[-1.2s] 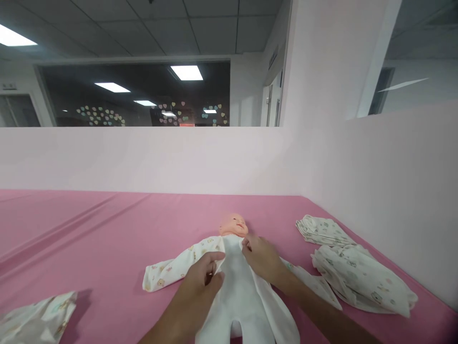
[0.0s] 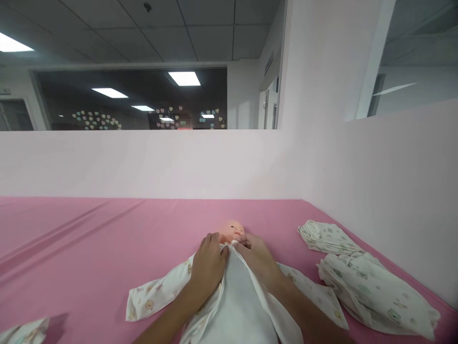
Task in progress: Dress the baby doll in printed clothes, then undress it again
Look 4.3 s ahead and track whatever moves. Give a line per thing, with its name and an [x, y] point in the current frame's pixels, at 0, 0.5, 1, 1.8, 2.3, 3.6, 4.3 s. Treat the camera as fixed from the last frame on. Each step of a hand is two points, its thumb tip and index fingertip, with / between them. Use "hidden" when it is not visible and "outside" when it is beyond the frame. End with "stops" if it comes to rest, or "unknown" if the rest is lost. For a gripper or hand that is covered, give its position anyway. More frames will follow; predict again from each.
white printed baby shirt: [230, 256] [229, 262] [228, 263] [227, 265] [228, 265] [223, 279] [222, 287]
left hand: [222, 243]/[223, 242] [221, 246]/[225, 251] [221, 249]/[227, 250] [223, 248]/[227, 249] [223, 250]/[226, 257] [228, 248]/[226, 257] [214, 272]/[207, 269]
right hand: [237, 242]/[240, 250] [236, 241]/[235, 249] [232, 243]/[229, 247] [234, 242]/[229, 241] [235, 242]/[230, 240] [231, 248]/[230, 245] [246, 269]/[245, 274]

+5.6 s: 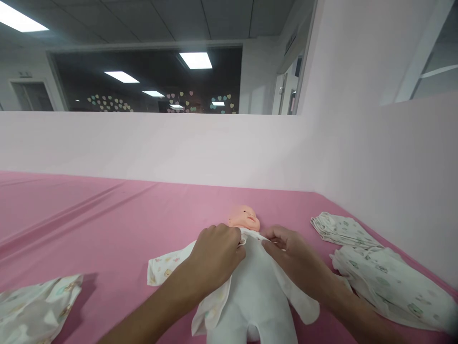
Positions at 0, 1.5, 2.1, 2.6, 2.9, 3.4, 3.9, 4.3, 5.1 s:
white printed baby shirt: [233, 268] [241, 269] [245, 267] [246, 268] [254, 260] [251, 249] [252, 246] [253, 243] [248, 247]
left hand: [230, 249]/[225, 248] [243, 242]/[242, 256] [248, 238]/[247, 250] [244, 246]/[242, 257] [241, 295]/[231, 294] [231, 266]/[227, 267] [240, 253]/[233, 260] [245, 244]/[238, 255] [248, 247]/[251, 254]
right hand: [265, 240]/[265, 248] [252, 244]/[241, 252] [255, 244]/[250, 248] [256, 245]/[251, 246] [266, 305]/[275, 310] [268, 258]/[271, 270] [266, 241]/[268, 252] [265, 240]/[268, 251] [260, 243]/[255, 255]

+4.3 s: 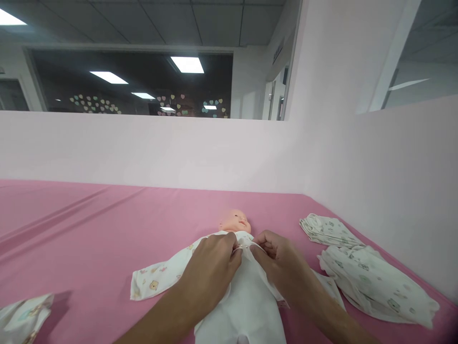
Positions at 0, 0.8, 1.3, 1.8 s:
white printed baby shirt: [241, 248] [237, 252] [234, 268] [238, 265]
left hand: [234, 249]/[226, 262] [237, 252]/[239, 259] [239, 241]/[242, 260] [242, 244]/[236, 257]
right hand: [254, 245]/[257, 256] [248, 248]/[244, 261] [248, 254]/[237, 250] [247, 243]/[243, 255]

